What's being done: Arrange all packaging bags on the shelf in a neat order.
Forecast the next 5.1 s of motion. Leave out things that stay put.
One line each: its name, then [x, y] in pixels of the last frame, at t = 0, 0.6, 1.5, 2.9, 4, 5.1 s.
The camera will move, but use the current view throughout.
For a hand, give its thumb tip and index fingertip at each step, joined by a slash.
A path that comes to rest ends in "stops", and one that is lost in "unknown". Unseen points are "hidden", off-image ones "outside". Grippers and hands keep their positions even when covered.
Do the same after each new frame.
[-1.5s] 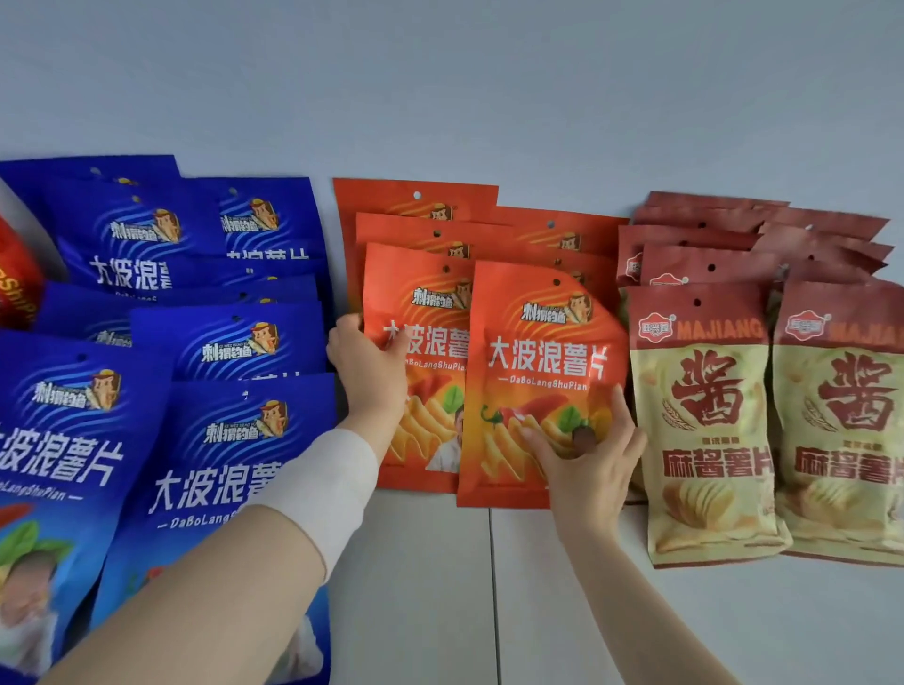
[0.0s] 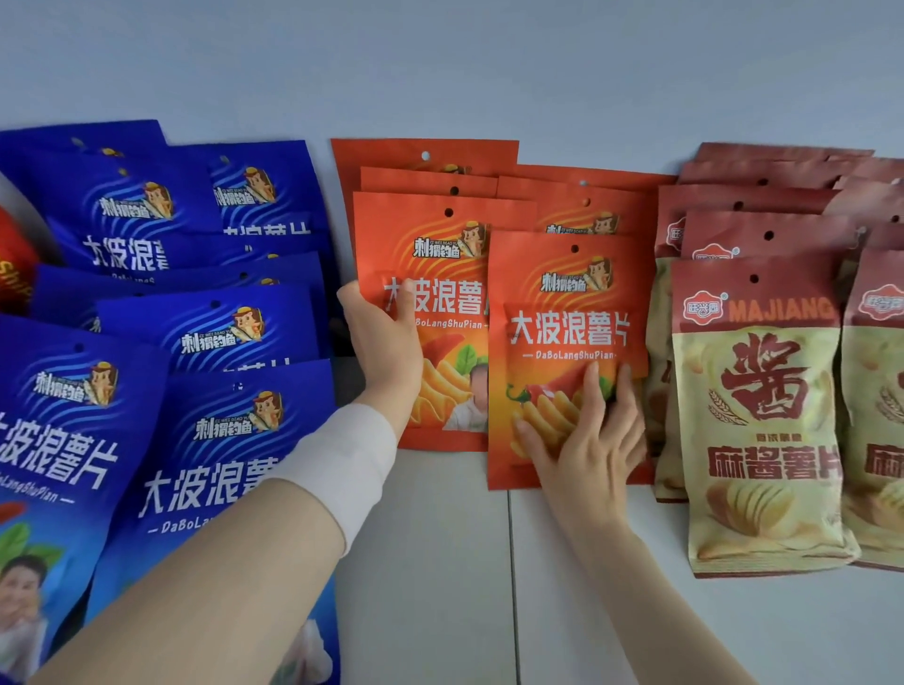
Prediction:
orange chip bag: [438, 322] [429, 316] [414, 331] stops
orange chip bag: [568, 359] [567, 331] [536, 378] stops
blue chip bag: [59, 487] [59, 487] [59, 487] [71, 453] [90, 428] [96, 339]
blue chip bag: [219, 508] [219, 508] [219, 508] [244, 505] [254, 472] [265, 380]
blue chip bag: [78, 304] [78, 304] [78, 304] [78, 304] [78, 304] [59, 197]
blue chip bag: [215, 339] [215, 339] [215, 339] [215, 339] [215, 339] [260, 226]
left hand: [401, 275]/[369, 278] [419, 289]/[348, 251] outside [42, 381]/[20, 370] [80, 351]/[85, 350] [61, 293]/[35, 296]
right hand: [520, 412]/[596, 365] [512, 389]/[584, 344] [153, 473]/[188, 419] [256, 432]/[290, 436] [259, 398]/[299, 401] [293, 340]/[352, 335]

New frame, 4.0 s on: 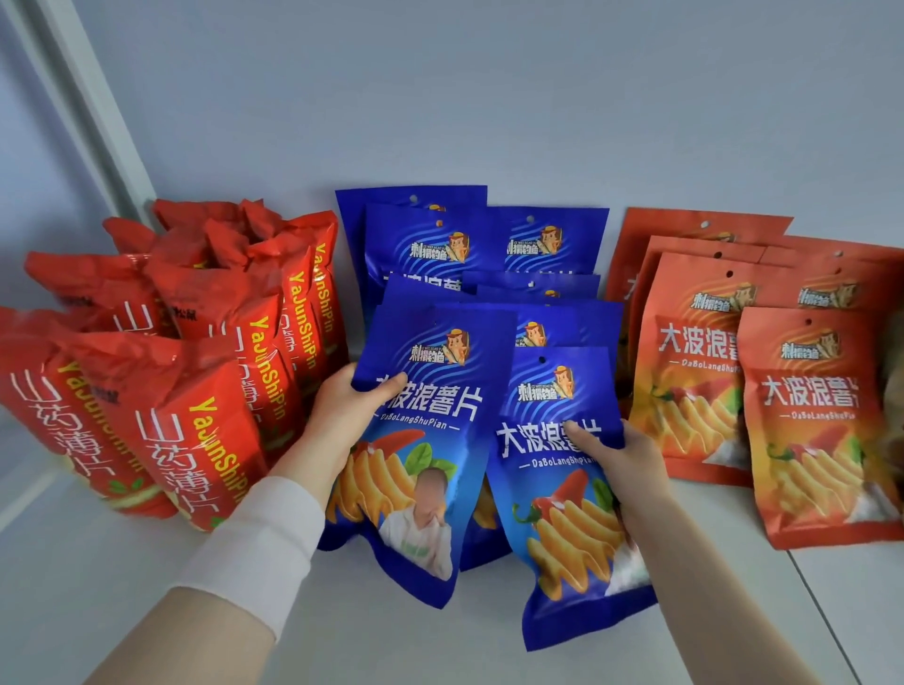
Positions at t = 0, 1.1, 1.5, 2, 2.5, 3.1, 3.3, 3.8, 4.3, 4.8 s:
blue chip bag: [420, 438] [420, 361] [428, 361] [430, 360] [430, 354] [426, 355] [420, 366] [374, 391] stops
blue chip bag: [569, 487] [550, 406] [552, 439] [576, 376] [572, 375] [579, 379] [564, 387] [526, 415] stops
blue chip bag: [431, 292] [412, 244] [419, 243] stops
blue chip bag: [558, 329] [569, 276] [566, 293] [579, 261] [577, 258] [578, 266] stops
left hand: [406, 371]/[394, 369] [393, 321]/[360, 322] [401, 322]/[364, 318] [403, 320]/[364, 317] [405, 326]/[345, 304] [460, 389]/[439, 346] [454, 384]/[453, 334] [225, 281]/[215, 243] outside [57, 408]/outside
right hand: [562, 422]/[576, 426] [577, 373]/[614, 371] [508, 447]/[595, 396] [547, 395]/[590, 364] [513, 426]/[566, 381] [515, 427]/[563, 384] [510, 439]/[546, 382] [360, 342]/[402, 260] [200, 316]/[246, 246] [176, 524]/[297, 432]

